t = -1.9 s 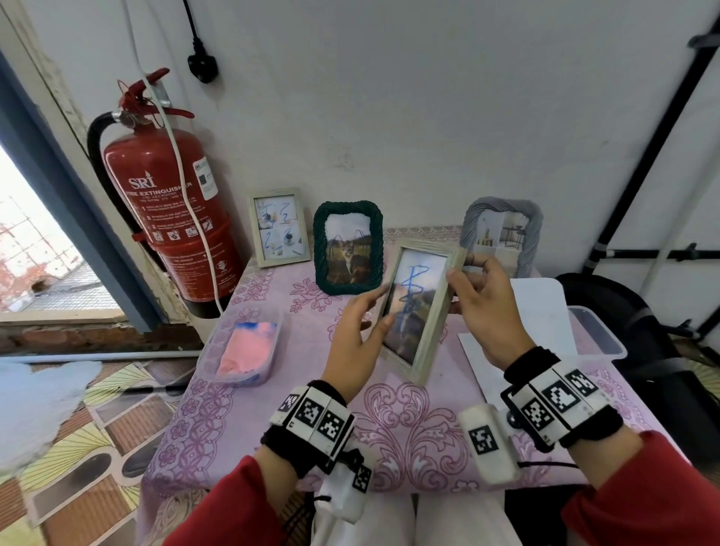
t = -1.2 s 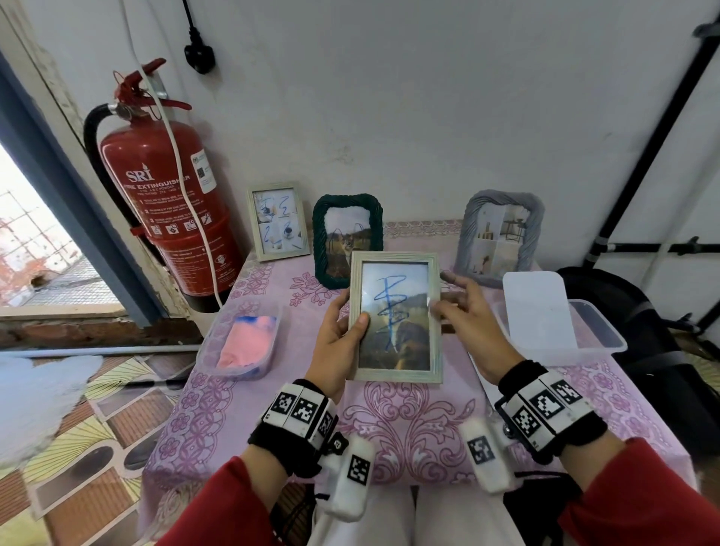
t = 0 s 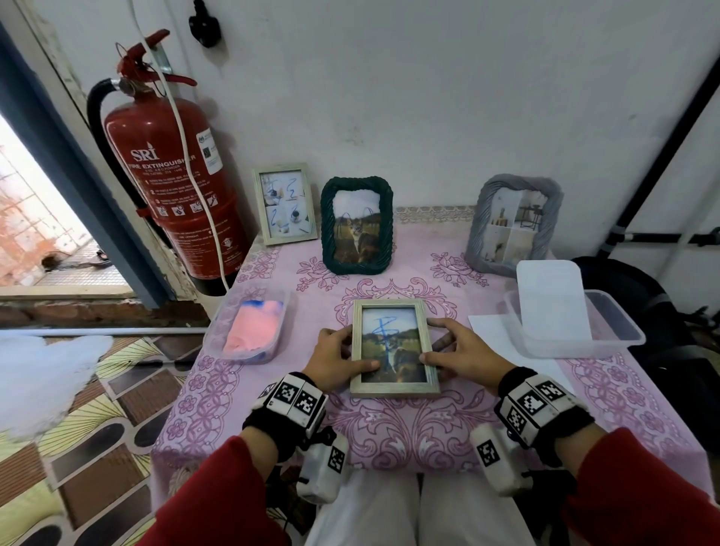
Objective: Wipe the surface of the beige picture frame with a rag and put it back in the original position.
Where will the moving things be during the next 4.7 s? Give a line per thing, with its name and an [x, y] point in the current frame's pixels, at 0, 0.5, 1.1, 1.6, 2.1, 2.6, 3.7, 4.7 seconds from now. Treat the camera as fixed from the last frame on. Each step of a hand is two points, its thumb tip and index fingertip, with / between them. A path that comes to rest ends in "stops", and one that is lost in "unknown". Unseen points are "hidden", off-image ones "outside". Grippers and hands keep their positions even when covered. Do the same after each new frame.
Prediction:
pink and blue rag: [253, 328] [253, 328] [261, 325] [260, 324] [319, 282] [396, 342] [388, 331] [387, 314]
left hand: [376, 363]/[363, 327] [327, 317]/[320, 297] [267, 339]/[264, 308] [259, 328]/[259, 312] [321, 284]/[316, 266] [394, 324]/[391, 323] [365, 383]/[360, 309] [367, 383]/[365, 310]
right hand: [420, 359]/[423, 322] [419, 359]/[417, 318] [419, 359]/[416, 317] [418, 359]/[415, 317] [418, 360]/[421, 314] [418, 356]/[420, 315] [390, 339]/[384, 326] [408, 324]/[404, 323]

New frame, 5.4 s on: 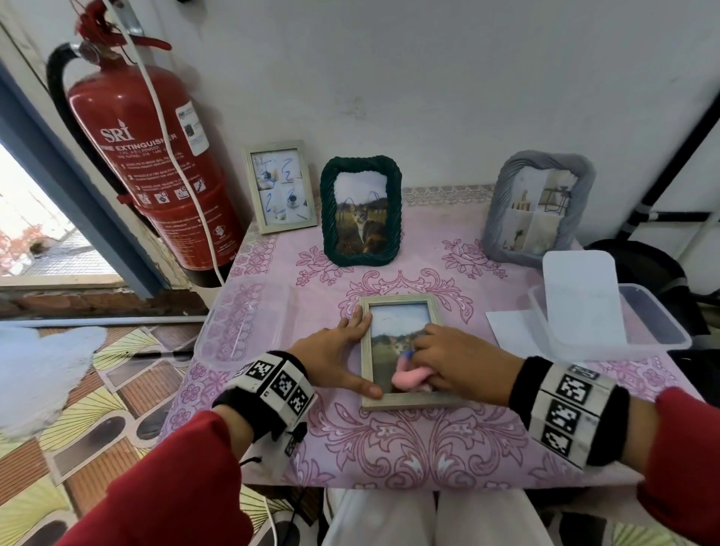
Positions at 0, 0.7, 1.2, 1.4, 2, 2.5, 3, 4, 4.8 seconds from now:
pink and blue rag: [411, 374] [387, 330] [412, 377] [415, 352] [388, 350] [417, 361] [396, 324] [405, 318] [415, 358]
right hand: [419, 371]/[418, 375] [401, 328]/[397, 331] [414, 374]/[417, 369] [415, 349]/[415, 341] [394, 351]/[391, 355] [419, 363]/[418, 355] [403, 328]/[390, 322] [411, 312]/[398, 310] [417, 355]/[405, 347]

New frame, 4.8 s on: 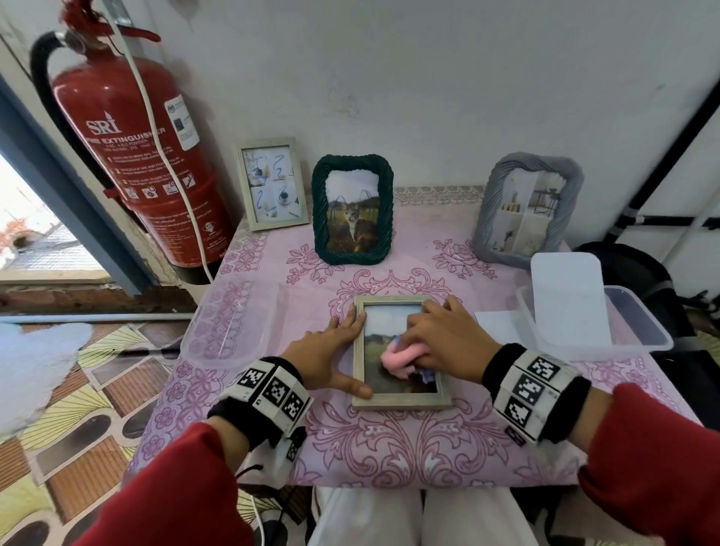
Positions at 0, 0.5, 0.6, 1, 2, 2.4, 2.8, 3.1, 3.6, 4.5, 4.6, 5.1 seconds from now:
pink and blue rag: [404, 357] [393, 319] [394, 320] [402, 319] [400, 337] [401, 349] [399, 347] [399, 347] [403, 344] [403, 344] [395, 334] [306, 296]
left hand: [366, 394]/[362, 309] [367, 393]/[363, 311] [367, 393]/[362, 311] [365, 391]/[360, 310] [366, 390]/[360, 310] [367, 390]/[359, 309] [367, 391]/[359, 310] [367, 389]/[359, 310] [393, 333]/[371, 344] [396, 337]/[384, 320] [383, 325]/[374, 311] [299, 295]/[306, 275]
right hand: [406, 354]/[394, 346] [406, 321]/[390, 321] [403, 328]/[387, 322] [405, 313]/[424, 297] [407, 328]/[402, 298] [399, 350]/[399, 323] [438, 323]/[429, 303] [433, 352]/[426, 313] [432, 351]/[428, 314] [434, 353]/[429, 319] [434, 352]/[429, 320] [425, 348]/[430, 324]

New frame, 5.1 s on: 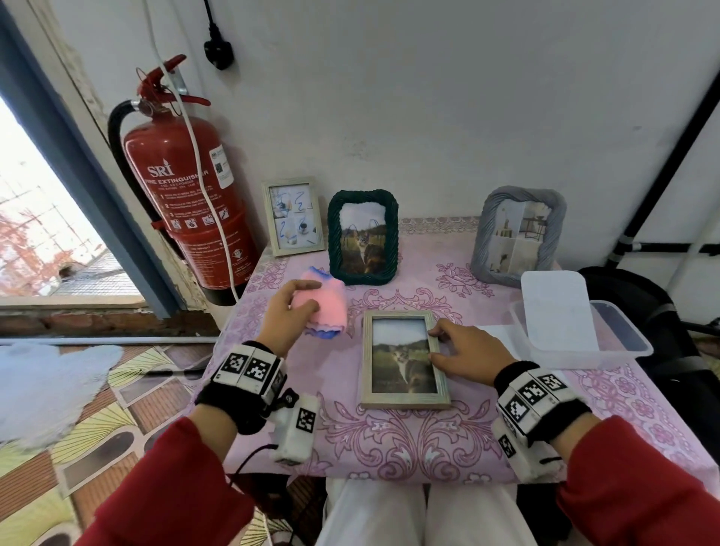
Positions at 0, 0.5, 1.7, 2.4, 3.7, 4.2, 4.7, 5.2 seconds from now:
beige picture frame with cat photo: [403, 358] [403, 358] [403, 358] [406, 356] [443, 275] [451, 189] [435, 162] [424, 188]
pink and blue rag: [322, 304] [264, 324] [256, 329] stops
left hand: [315, 305]/[321, 288] [249, 330]/[258, 303] [315, 304]/[319, 288] [379, 359]/[364, 335] [403, 258]/[403, 245] [413, 156]/[409, 130] [409, 120]/[411, 118] [410, 136]/[404, 149]
right hand: [426, 355]/[431, 334] [420, 354]/[431, 335] [416, 351]/[430, 334] [420, 351]/[433, 328] [483, 252]/[479, 248] [488, 178]/[491, 170] [457, 154]/[461, 146] [444, 180]/[446, 175]

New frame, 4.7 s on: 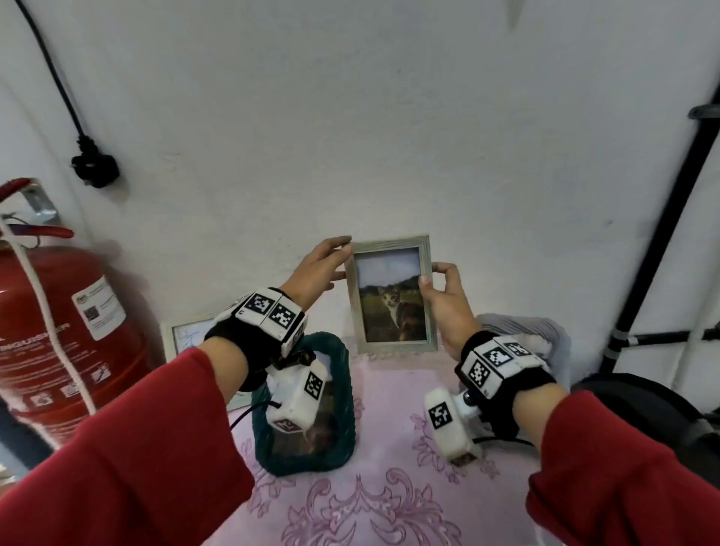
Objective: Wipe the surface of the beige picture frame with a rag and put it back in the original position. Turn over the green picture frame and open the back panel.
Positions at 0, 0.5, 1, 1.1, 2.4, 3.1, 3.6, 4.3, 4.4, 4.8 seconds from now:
beige picture frame with cat photo: [391, 296] [381, 314] [385, 333] stops
green braided picture frame: [306, 408] [306, 408] [306, 408] [306, 408] [306, 408] [301, 402] [301, 422] outside outside outside
left hand: [350, 244]/[354, 237] [357, 253]/[352, 263] [364, 270]/[356, 285] [365, 272]/[356, 286] [331, 276]/[330, 277] [266, 381]/[252, 356] [255, 401]/[246, 382] [261, 537]/[258, 488] outside/[272, 510] outside
right hand: [418, 277]/[423, 269] [406, 296]/[407, 290] [411, 315]/[413, 313] [411, 316]/[414, 313] [396, 297]/[399, 272] [340, 374]/[353, 355] [348, 391]/[355, 376] [405, 506]/[410, 468] [430, 545]/[430, 505] outside

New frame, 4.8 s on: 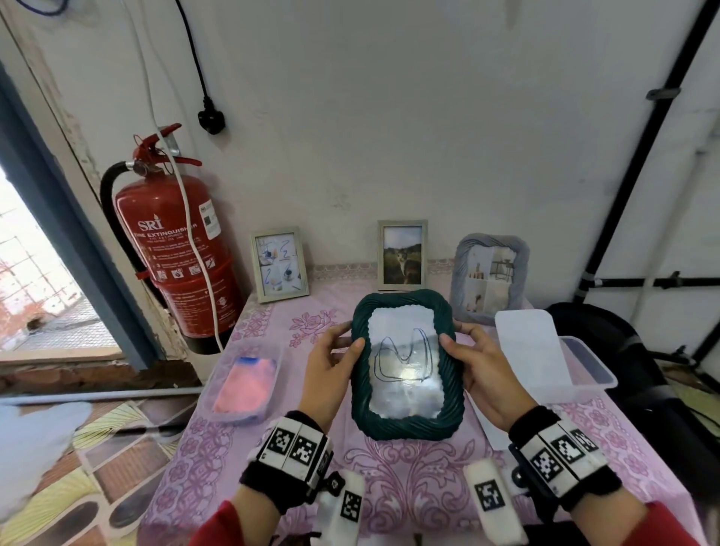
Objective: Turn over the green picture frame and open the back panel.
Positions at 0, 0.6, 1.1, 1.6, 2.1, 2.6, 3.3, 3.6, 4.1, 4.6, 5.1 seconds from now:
green braided picture frame: [406, 364] [403, 332] [395, 345] [393, 372] [392, 401] stops
left hand: [360, 341]/[354, 322] [430, 364]/[415, 332] [370, 344]/[370, 325] [345, 371]/[348, 358] [359, 416]/[349, 392] [364, 433]/[346, 392] [358, 428]/[349, 387] [354, 430]/[346, 390] [337, 399]/[346, 397] [357, 364]/[356, 359] [366, 359]/[352, 362]
right hand: [440, 336]/[439, 323] [442, 316]/[427, 317] [433, 349]/[428, 328] [437, 390]/[431, 356] [428, 413]/[429, 382] [421, 432]/[430, 378] [428, 429]/[431, 378] [432, 430]/[432, 381] [443, 403]/[431, 388] [414, 361]/[414, 355] [407, 359]/[419, 358]

